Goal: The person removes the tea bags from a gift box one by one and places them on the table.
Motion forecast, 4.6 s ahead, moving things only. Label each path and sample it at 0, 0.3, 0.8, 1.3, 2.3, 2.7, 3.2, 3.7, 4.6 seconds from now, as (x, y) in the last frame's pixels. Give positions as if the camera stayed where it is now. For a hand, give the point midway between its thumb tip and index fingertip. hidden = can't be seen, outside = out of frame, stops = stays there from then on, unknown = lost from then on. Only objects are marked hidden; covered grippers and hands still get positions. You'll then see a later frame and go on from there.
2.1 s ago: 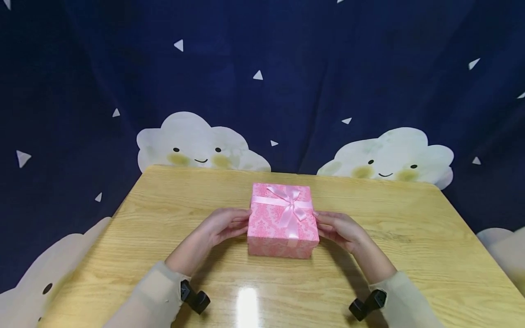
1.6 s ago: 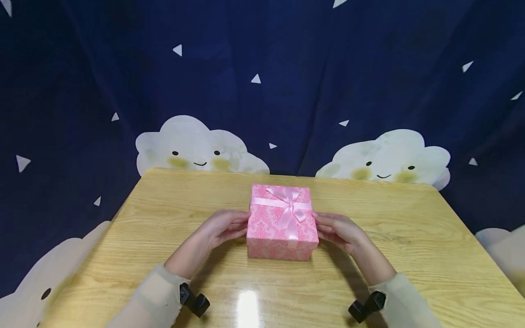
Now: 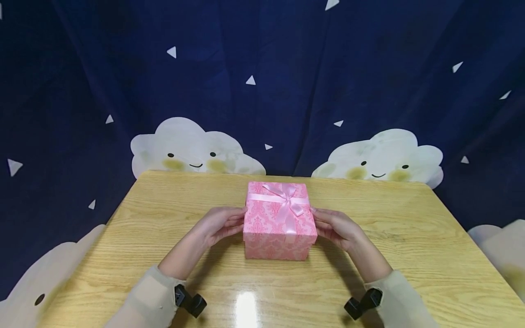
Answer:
pink gift box lid with ribbon bow: (279, 209) (280, 206) (279, 202) (273, 196) (254, 194) (245, 193) (234, 193) (221, 194) (198, 200)
left hand: (250, 211) (250, 209) (249, 204) (242, 199) (223, 199) (215, 197) (204, 196) (191, 196) (167, 203)
right hand: (311, 211) (311, 209) (312, 205) (308, 199) (291, 195) (282, 196) (271, 197) (258, 199) (234, 206)

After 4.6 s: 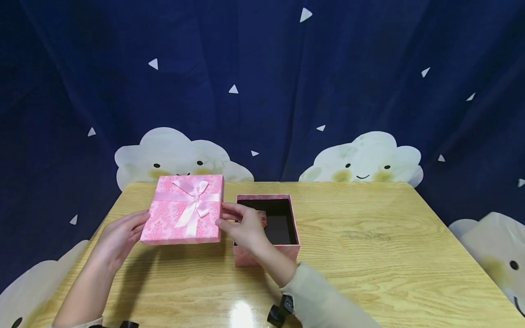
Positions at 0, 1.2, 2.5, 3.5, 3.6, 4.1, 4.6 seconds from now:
pink gift box lid with ribbon bow: (185, 208) (172, 221) (171, 240) stops
left hand: (153, 213) (140, 224) (142, 243) (145, 239) (146, 235) (172, 221) (196, 219)
right hand: (221, 212) (204, 228) (201, 245) (199, 250) (197, 253) (201, 260) (223, 243)

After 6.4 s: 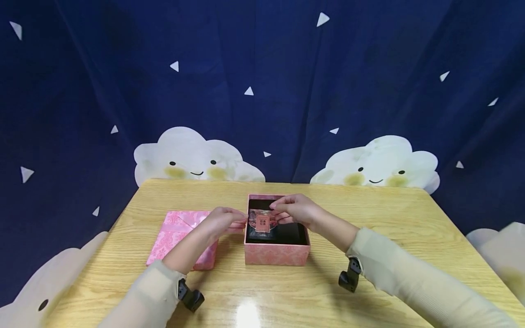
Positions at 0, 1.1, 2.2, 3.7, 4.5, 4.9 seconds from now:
right hand: (274, 208) (274, 209) (273, 210) (259, 213) (265, 210) (273, 211)

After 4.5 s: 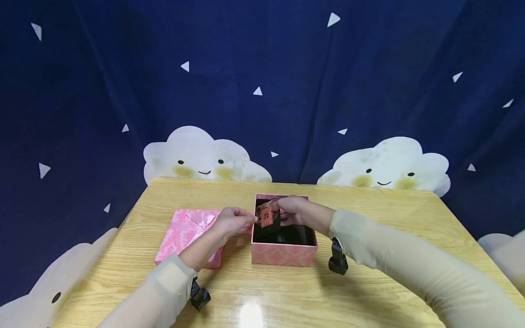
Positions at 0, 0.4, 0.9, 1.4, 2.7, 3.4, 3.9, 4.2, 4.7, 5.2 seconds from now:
black tea bag with red label: (268, 218) (276, 219) (284, 212) (293, 207) (320, 199) (328, 193) (323, 193) (325, 194) stops
right hand: (272, 210) (280, 211) (289, 204) (297, 200) (324, 193) (332, 188) (326, 188) (328, 188) (328, 190) (328, 193)

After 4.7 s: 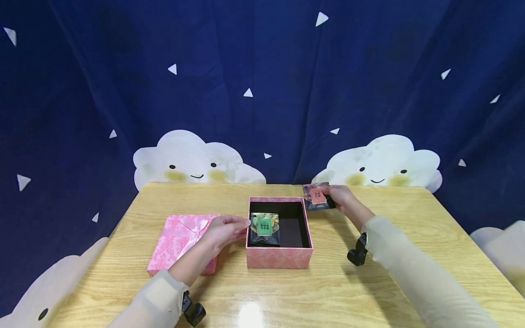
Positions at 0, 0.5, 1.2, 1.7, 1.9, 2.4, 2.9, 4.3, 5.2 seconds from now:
black tea bag with red label: (318, 197) (319, 198) (317, 203) (315, 204) stops
right hand: (322, 190) (323, 193) (321, 197) (325, 200) (325, 201) (326, 202) (325, 203) (330, 197) (310, 197)

